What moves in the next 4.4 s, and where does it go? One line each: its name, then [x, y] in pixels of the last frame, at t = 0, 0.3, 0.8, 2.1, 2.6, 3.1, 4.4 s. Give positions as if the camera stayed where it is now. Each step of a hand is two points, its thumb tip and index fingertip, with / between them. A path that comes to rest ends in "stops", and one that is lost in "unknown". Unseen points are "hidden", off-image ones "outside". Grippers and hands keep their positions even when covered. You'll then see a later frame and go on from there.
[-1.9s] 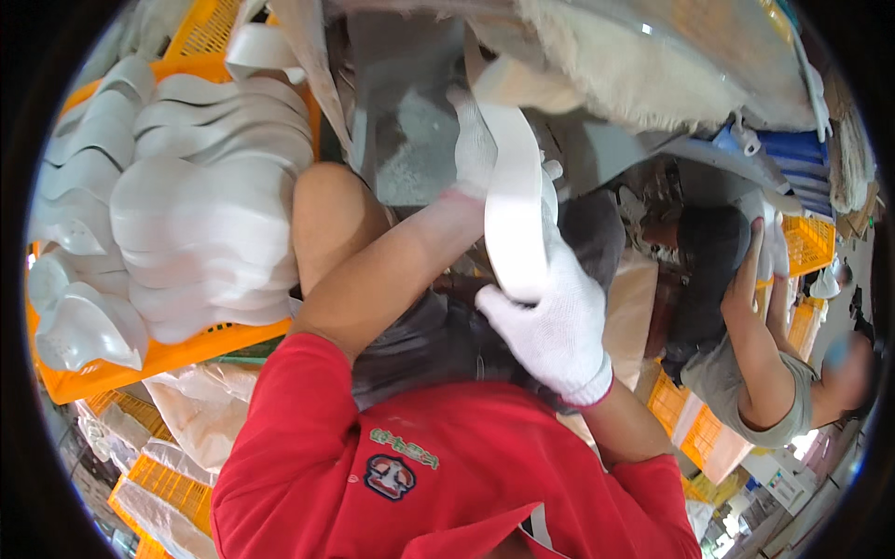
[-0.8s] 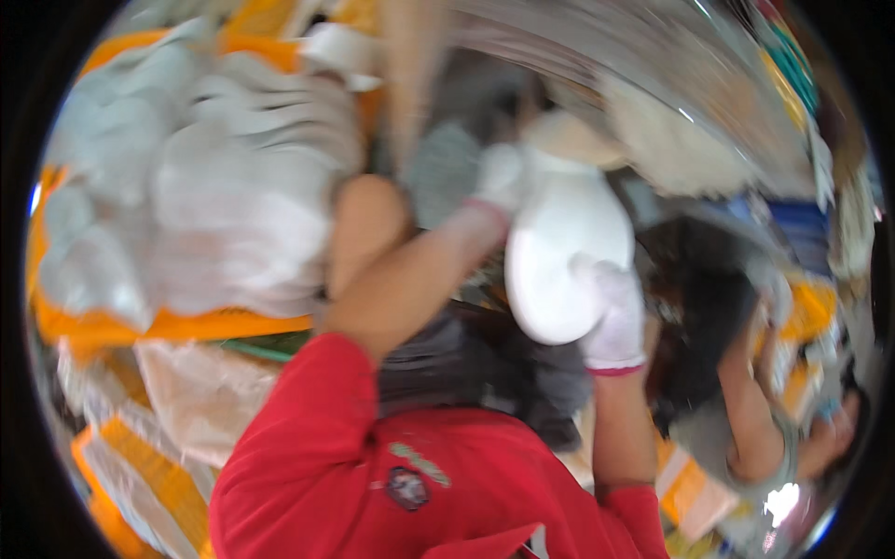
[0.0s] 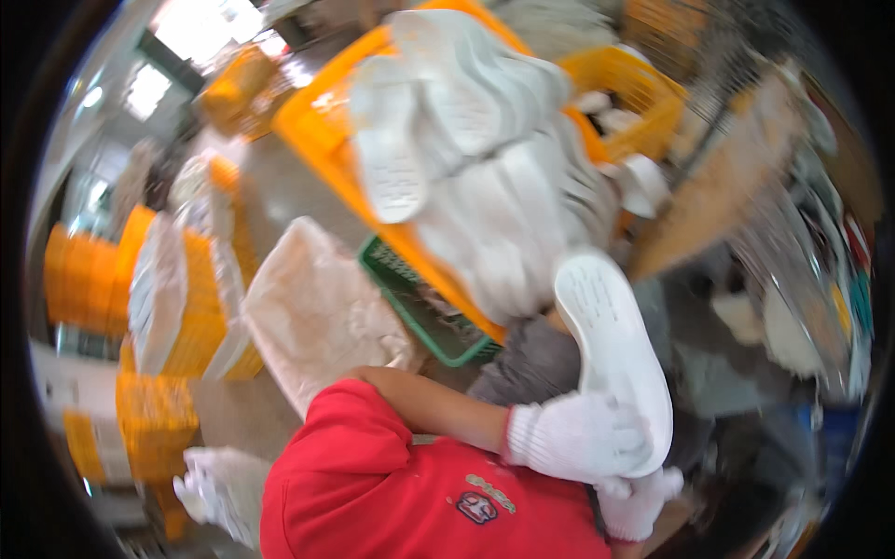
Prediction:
white shoe sole: [615, 361] [698, 441] [719, 357] [690, 401] [699, 355] [681, 392] [699, 351]
left hand: [612, 452]/[629, 435] [689, 395]/[688, 385] [703, 330]/[698, 304] [711, 379]/[707, 365] [707, 305]/[723, 327] [704, 320]/[708, 329] [688, 297]/[712, 308]
right hand: [659, 460]/[646, 434] [667, 503]/[679, 486] [746, 386]/[744, 380] [733, 376]/[752, 358] [682, 388]/[699, 362] [692, 348]/[695, 344] [688, 340]/[711, 331]

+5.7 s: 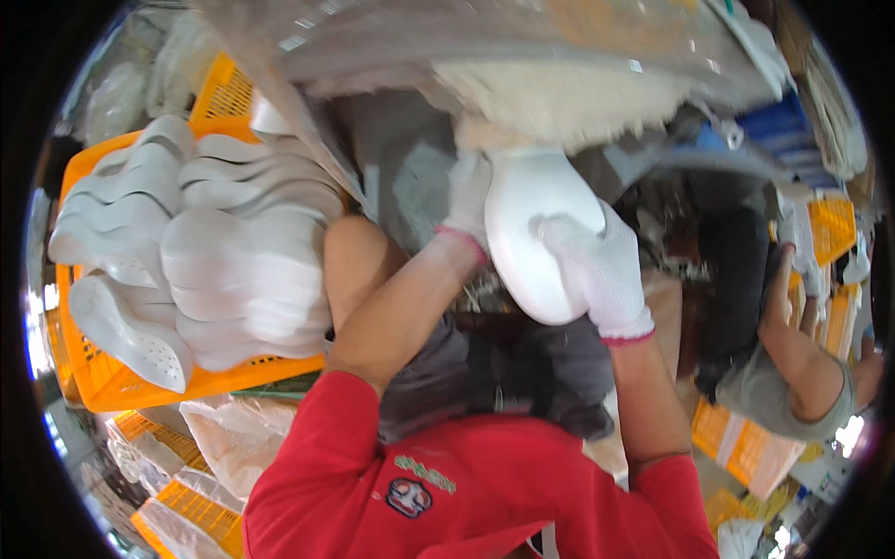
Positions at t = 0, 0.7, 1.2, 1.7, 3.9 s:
white shoe sole: [538, 224] [557, 264] [608, 232] [607, 219] hidden
white shoe sole: [129, 330] [129, 330] [129, 330] [129, 330] [585, 173]
left hand: [492, 136]/[510, 137] [520, 198]/[534, 179] [629, 159]/[614, 140] [626, 149]/[613, 138] [543, 141]/[536, 130]
right hand: [546, 241]/[555, 209] [566, 338]/[608, 267] [594, 208]/[620, 143] [594, 199]/[603, 136] [632, 212]/[636, 172]

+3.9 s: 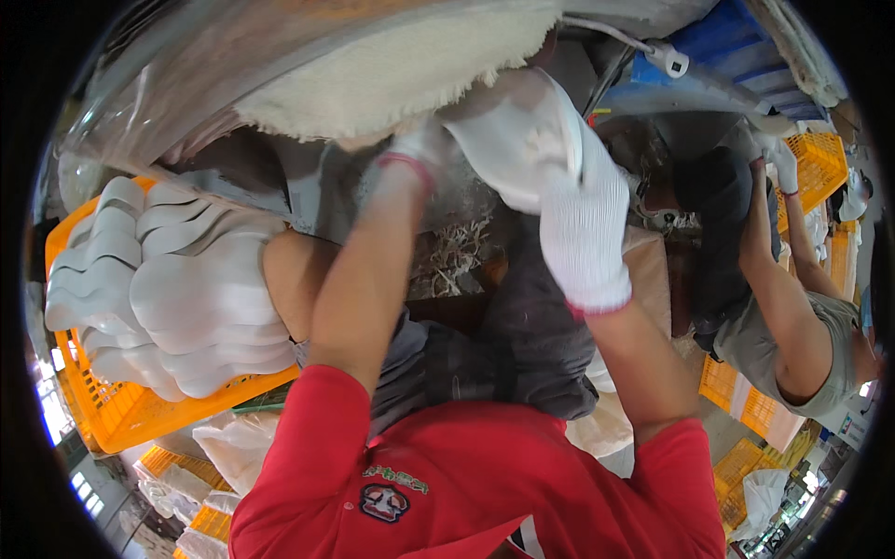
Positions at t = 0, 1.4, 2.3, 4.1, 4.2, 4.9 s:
white shoe sole: [510, 140] [464, 210] [419, 169] [428, 226] [436, 227] hidden
left hand: [468, 114]/[463, 102] [473, 184]/[468, 168] [443, 139]/[452, 133] [393, 134]/[411, 123] [391, 143]/[421, 130] [78, 293]/[88, 299]
right hand: [556, 176]/[556, 128] [497, 113]/[503, 96] [417, 181]/[411, 152] [484, 247]/[482, 216] [506, 252]/[502, 220] [581, 273]/[590, 250]

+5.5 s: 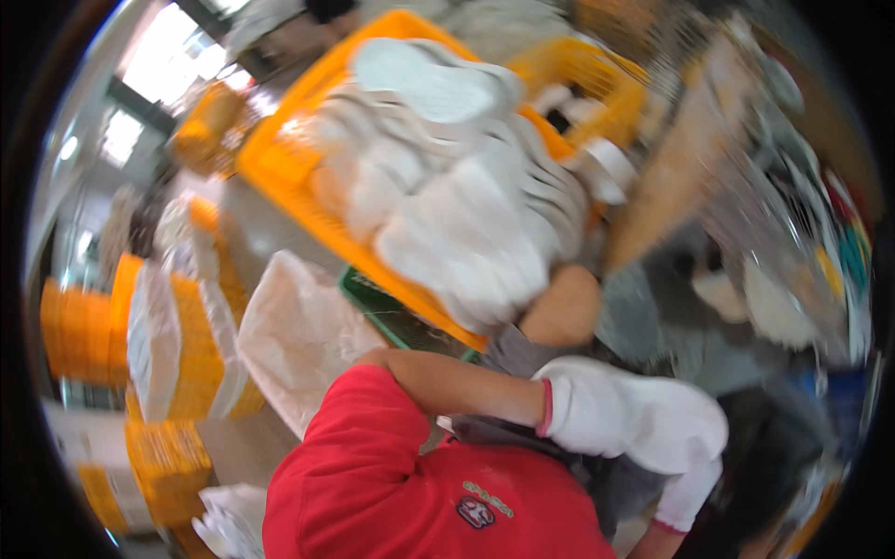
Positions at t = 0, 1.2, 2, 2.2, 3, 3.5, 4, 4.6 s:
white shoe sole: [636, 412] [680, 344] [682, 335] [692, 385] [692, 332] [676, 374] [663, 376] [687, 345]
left hand: [614, 430]/[638, 396] [673, 349]/[665, 314] [678, 326]/[671, 306] [710, 356]/[707, 345] [702, 306]/[703, 315] [679, 264]/[715, 289] [679, 281]/[690, 308] [705, 297]/[716, 310]
right hand: [693, 444]/[697, 422] [738, 340]/[739, 335] [730, 347]/[740, 343] [738, 347]/[742, 334] [692, 345]/[707, 329] [677, 351]/[677, 332] [653, 384]/[676, 345] [670, 362]/[696, 349]

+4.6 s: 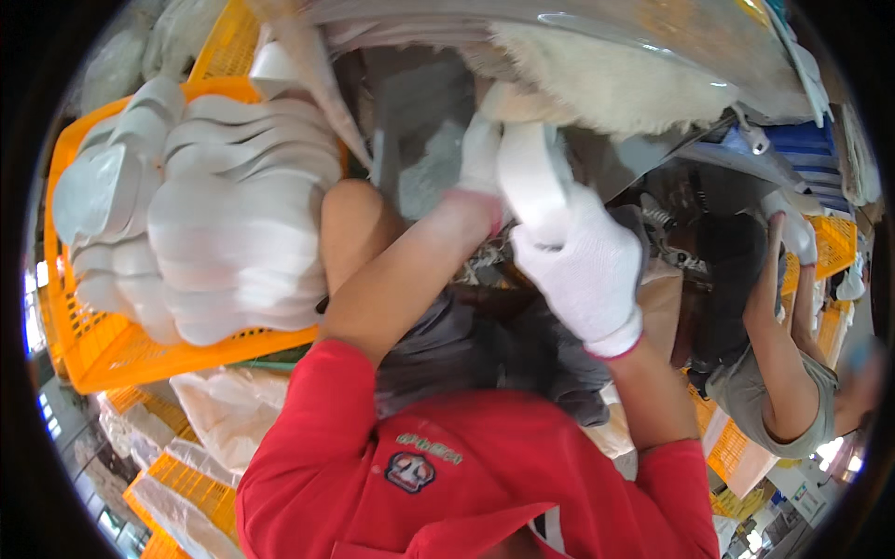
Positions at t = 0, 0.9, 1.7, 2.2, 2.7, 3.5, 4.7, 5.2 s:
white shoe sole: [534, 179] [565, 238] [658, 292] hidden hidden hidden hidden hidden
white shoe sole: hidden hidden hidden [98, 136] [191, 99] [585, 243] [592, 205] [521, 180]
left hand: [524, 107]/[550, 113] [495, 129]/[537, 123] [455, 228]/[416, 213] [81, 252]/[84, 250] [194, 127]/[188, 76] [524, 198]/[545, 194] [581, 161]/[571, 145] [547, 151]/[532, 152]
right hand: [521, 219]/[546, 183] [598, 277]/[611, 225] [634, 310]/[649, 288] [589, 294]/[592, 264] [528, 316]/[529, 288] [638, 315]/[634, 291] [607, 205]/[627, 167] [599, 130]/[604, 121]

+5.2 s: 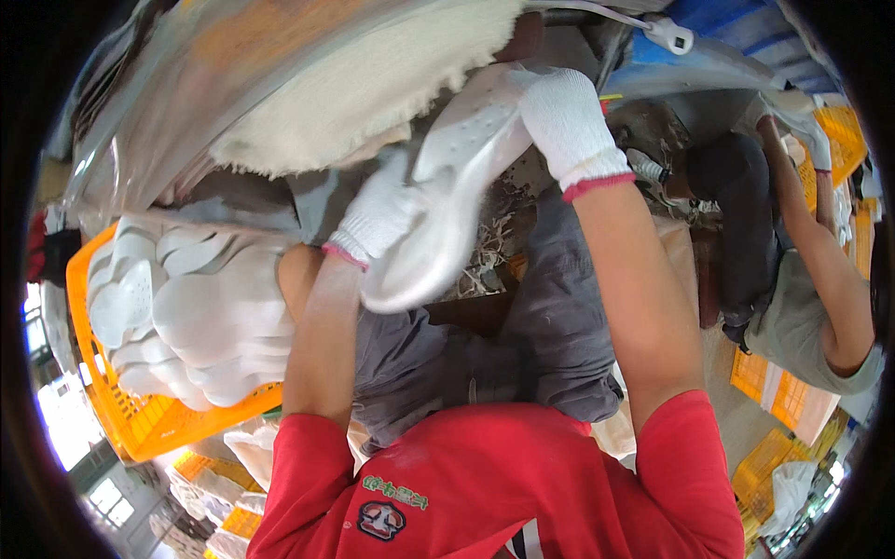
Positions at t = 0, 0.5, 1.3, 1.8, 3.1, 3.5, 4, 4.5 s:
white shoe sole: [450, 189] [485, 200] [477, 241] [451, 202] [466, 213] [512, 229] [682, 308] hidden
left hand: [449, 154]/[449, 157] [417, 136]/[482, 132] [401, 126]/[463, 134] [364, 130]/[438, 107] [410, 123]/[459, 123] [416, 146]/[452, 129] [255, 285]/[234, 279] [253, 313]/[238, 267]
right hand: [503, 108]/[507, 95] [507, 263]/[477, 231] [412, 281]/[413, 195] [436, 279]/[425, 209] [417, 270]/[413, 215] [532, 248]/[553, 196] [652, 342]/[662, 319] [624, 294]/[628, 265]

